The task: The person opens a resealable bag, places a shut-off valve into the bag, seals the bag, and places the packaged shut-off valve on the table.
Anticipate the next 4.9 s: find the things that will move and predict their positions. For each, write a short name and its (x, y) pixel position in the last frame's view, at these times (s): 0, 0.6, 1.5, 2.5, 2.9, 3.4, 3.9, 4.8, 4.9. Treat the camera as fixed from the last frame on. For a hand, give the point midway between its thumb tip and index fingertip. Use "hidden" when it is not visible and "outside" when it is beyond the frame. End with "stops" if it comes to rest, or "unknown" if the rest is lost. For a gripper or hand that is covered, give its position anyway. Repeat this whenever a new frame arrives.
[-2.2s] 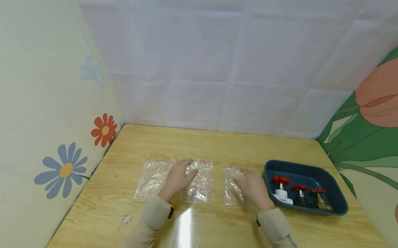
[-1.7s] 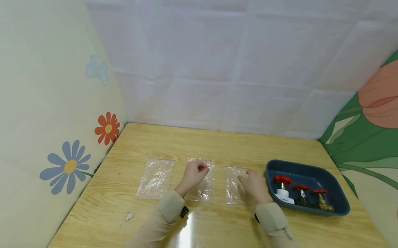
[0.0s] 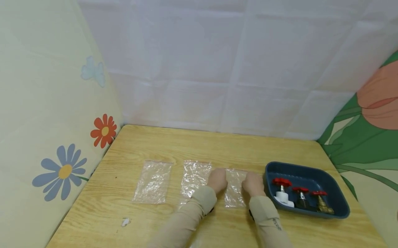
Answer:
left hand: (225, 183) (226, 181) (225, 185) (224, 182) (225, 181) (227, 180) (226, 184) (223, 173) (224, 171)

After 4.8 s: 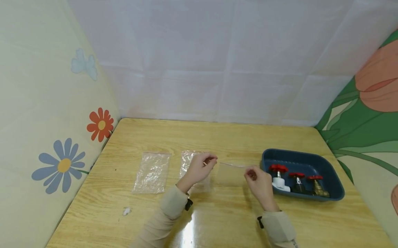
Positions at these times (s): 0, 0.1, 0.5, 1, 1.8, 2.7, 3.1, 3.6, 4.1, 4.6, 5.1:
left hand: (219, 161) (220, 159) (227, 159) (230, 166) (231, 167) (232, 168) (232, 168) (231, 166) (231, 164) (231, 161) (229, 158)
right hand: (249, 175) (249, 175) (247, 175) (248, 175) (252, 173) (241, 172) (240, 173) (240, 175) (240, 177) (239, 179) (238, 182)

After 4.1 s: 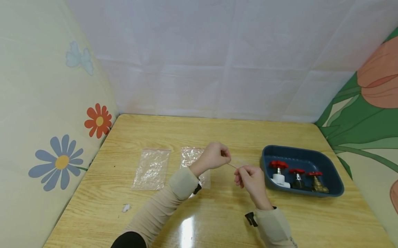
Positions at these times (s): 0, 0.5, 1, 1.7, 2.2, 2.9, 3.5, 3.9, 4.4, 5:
left hand: (231, 161) (231, 158) (230, 154) (229, 152) (232, 157) (226, 160) (227, 164) stops
right hand: (240, 174) (239, 176) (238, 179) (239, 182) (237, 181) (239, 177) (239, 175) (240, 175) (246, 173) (262, 171)

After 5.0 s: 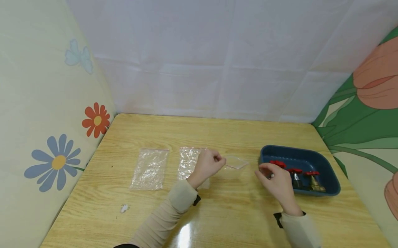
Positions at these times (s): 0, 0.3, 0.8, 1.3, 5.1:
right hand: (260, 171) (272, 169) (288, 169) (304, 172) unknown

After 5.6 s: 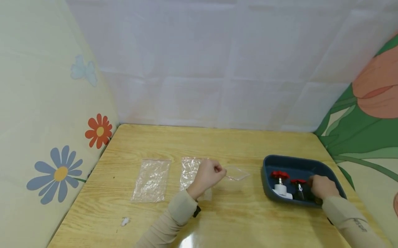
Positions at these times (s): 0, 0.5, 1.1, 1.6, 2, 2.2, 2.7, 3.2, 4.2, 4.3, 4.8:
brass shut-off valve with red handwheel: hidden hidden (319, 190) (315, 185) (309, 181) (307, 180) (300, 176) (293, 172) (271, 166) (268, 165) (257, 166)
right hand: (316, 187) (322, 189) (326, 184) (323, 178) (316, 173) (315, 172) (307, 167) (300, 164) (278, 156) (275, 156) (262, 157)

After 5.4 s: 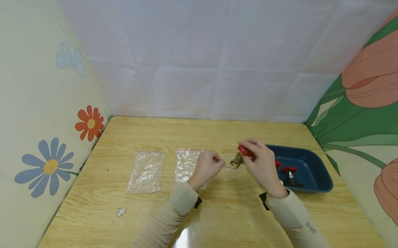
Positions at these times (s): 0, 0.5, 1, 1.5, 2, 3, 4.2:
brass shut-off valve with red handwheel: (240, 157) (237, 158) (235, 158) (234, 160) (234, 162) stops
right hand: (244, 148) (241, 150) (239, 151) (237, 153) (235, 159) (231, 164) (233, 163)

